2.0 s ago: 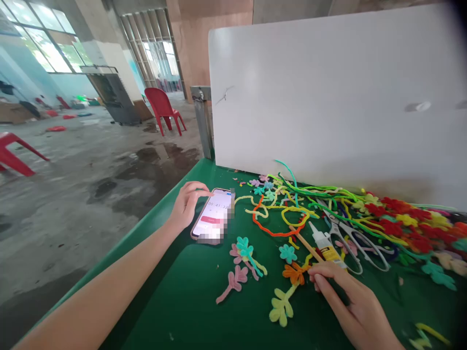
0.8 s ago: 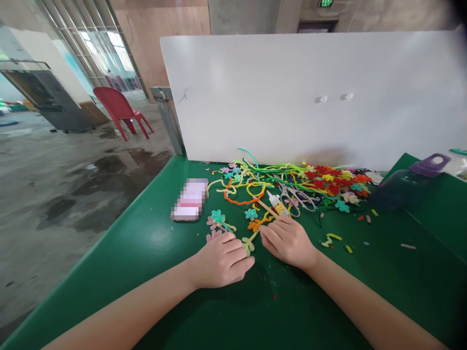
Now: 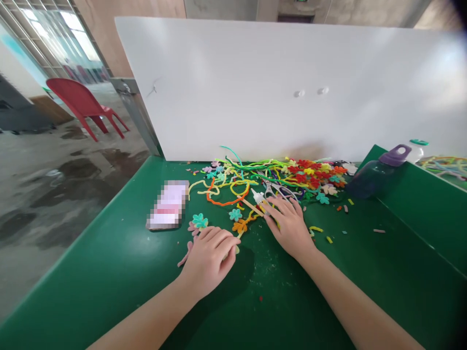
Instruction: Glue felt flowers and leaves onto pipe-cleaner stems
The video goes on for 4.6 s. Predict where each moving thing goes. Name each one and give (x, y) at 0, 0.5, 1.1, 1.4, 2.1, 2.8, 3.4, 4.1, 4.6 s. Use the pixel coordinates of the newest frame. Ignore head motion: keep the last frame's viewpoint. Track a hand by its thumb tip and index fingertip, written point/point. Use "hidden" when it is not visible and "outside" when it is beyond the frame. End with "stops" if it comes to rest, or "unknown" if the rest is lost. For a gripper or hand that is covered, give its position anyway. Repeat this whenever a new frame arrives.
white glue bottle with yellow label: (262, 202) (268, 213) (260, 224) (258, 228) (260, 220) (258, 223) (256, 229) stops
orange felt flower: (240, 227) (240, 227) (240, 227) (242, 222) (246, 215) stops
left hand: (233, 246)/(242, 246) (232, 244)/(241, 237) (231, 244)/(233, 247) (231, 244)/(232, 247) (227, 239)/(234, 220) (227, 240)/(235, 228) (225, 241)/(235, 223) (226, 240)/(231, 219) (227, 240)/(235, 222)
right hand: (269, 216)/(263, 207) (269, 219)/(274, 213) (267, 229)/(263, 218) (265, 234)/(261, 225) (263, 227)/(261, 216) (262, 230)/(259, 217) (262, 234)/(255, 225) (260, 233)/(255, 218) (260, 234)/(254, 219)

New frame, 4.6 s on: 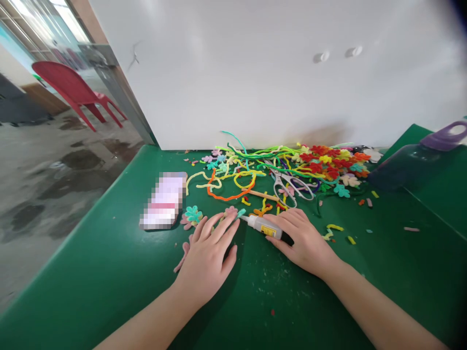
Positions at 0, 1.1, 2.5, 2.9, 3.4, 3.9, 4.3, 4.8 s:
white glue bottle with yellow label: (264, 227) (279, 218) (282, 211) (273, 223) stops
teal felt flower: (242, 213) (248, 241) (249, 247) (249, 250) stops
light green leaf sprig with stem: hidden (218, 225) (211, 237) stops
left hand: (231, 243)/(241, 221) (244, 254)/(251, 242) (245, 259)/(253, 252) (249, 262)/(253, 261) (246, 256)/(256, 252) (241, 248)/(248, 251) (249, 259)/(252, 259) (247, 262)/(254, 257)
right hand: (270, 236)/(264, 218) (278, 225)/(277, 210) (283, 221)/(283, 205) (278, 229)/(274, 217) (282, 229)/(279, 216) stops

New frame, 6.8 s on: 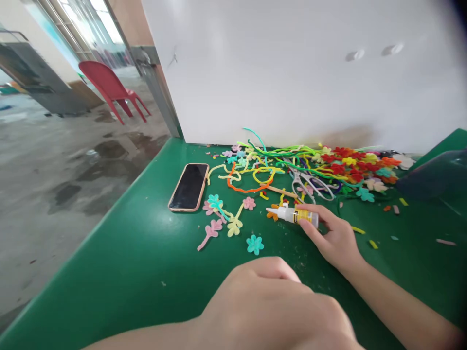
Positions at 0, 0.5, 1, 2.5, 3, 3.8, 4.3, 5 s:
white glue bottle with yellow label: (296, 216) (294, 215) (296, 216) (292, 213) (292, 215) (284, 214) (285, 217) (290, 213)
right hand: (301, 220)/(298, 210) (300, 219)/(297, 210) (303, 218)/(299, 208) (291, 202)/(282, 212) (292, 202)/(287, 220) (282, 207)/(272, 212) (279, 210)/(274, 219) (288, 209)/(278, 209)

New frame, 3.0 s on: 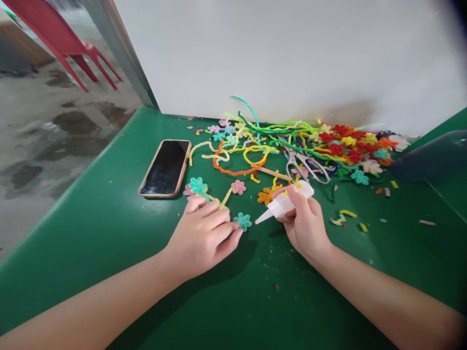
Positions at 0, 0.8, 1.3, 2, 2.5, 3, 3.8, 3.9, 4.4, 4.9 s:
white glue bottle with yellow label: (287, 201) (278, 201) (279, 203) (286, 200) (281, 200) (279, 203) (270, 217) (271, 216) (268, 202) (259, 196)
left hand: (237, 228)/(232, 234) (235, 223)/(238, 229) (234, 223)/(235, 230) (238, 229)/(242, 233) (237, 229)/(240, 235) (236, 229)/(240, 234) (244, 219)/(257, 201) (251, 221)/(261, 203) (260, 220)/(259, 197) (254, 213)/(255, 196)
right hand: (289, 187)/(281, 207) (276, 192)/(264, 198) (273, 196)/(266, 205) (284, 195)/(271, 195) (279, 189)/(267, 202) (270, 196)/(266, 205) (257, 231)/(257, 209) (258, 230)/(262, 201) (266, 223)/(271, 198) (261, 217)/(259, 198)

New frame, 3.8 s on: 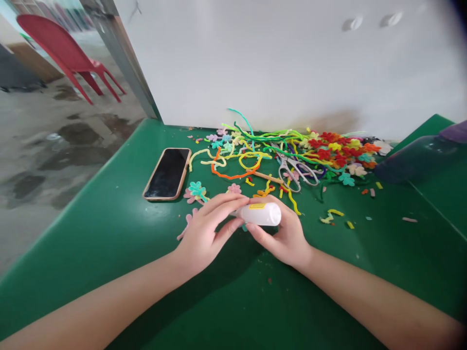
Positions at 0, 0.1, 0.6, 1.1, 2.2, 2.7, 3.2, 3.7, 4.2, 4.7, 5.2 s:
white glue bottle with yellow label: (259, 213) (260, 212) (258, 199) (250, 195) stops
left hand: (237, 215)/(248, 199) (243, 217)/(251, 200) (251, 216)/(250, 196) (245, 209)/(246, 194) (246, 207)/(245, 199) (246, 211)/(248, 200) (245, 210)/(247, 202) (246, 209)/(245, 202) (248, 210)/(249, 205) stops
right hand: (248, 225)/(248, 206) (249, 224)/(252, 199) (256, 218)/(260, 196) (252, 212)/(249, 196) (251, 211)/(247, 194) (251, 214)/(249, 198) (252, 212)/(248, 198) (251, 210)/(248, 197) stops

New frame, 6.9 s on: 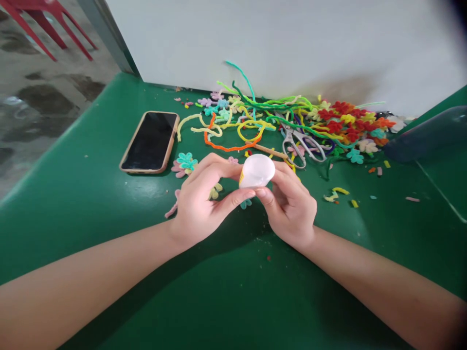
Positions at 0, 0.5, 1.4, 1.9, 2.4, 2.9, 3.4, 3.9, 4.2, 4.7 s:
white glue bottle with yellow label: (256, 172) (255, 171) (254, 167) (253, 167) (256, 169) (260, 172) (271, 162) (265, 163) (264, 165) (262, 166)
left hand: (249, 187)/(262, 175) (247, 186)/(266, 174) (247, 183)/(264, 167) (246, 188)/(266, 170) (248, 186)/(265, 166) (245, 183)/(260, 155) (218, 166)/(233, 166) (269, 286)/(252, 286) (271, 287)/(252, 280) (271, 286)/(251, 280)
right hand: (254, 191)/(250, 172) (254, 187)/(251, 170) (254, 185)/(255, 167) (254, 186)/(254, 168) (254, 190)/(257, 170) (256, 190)/(263, 159) (272, 167)/(274, 154) (267, 163)/(267, 155) (265, 165)/(265, 156) (263, 169)/(263, 158)

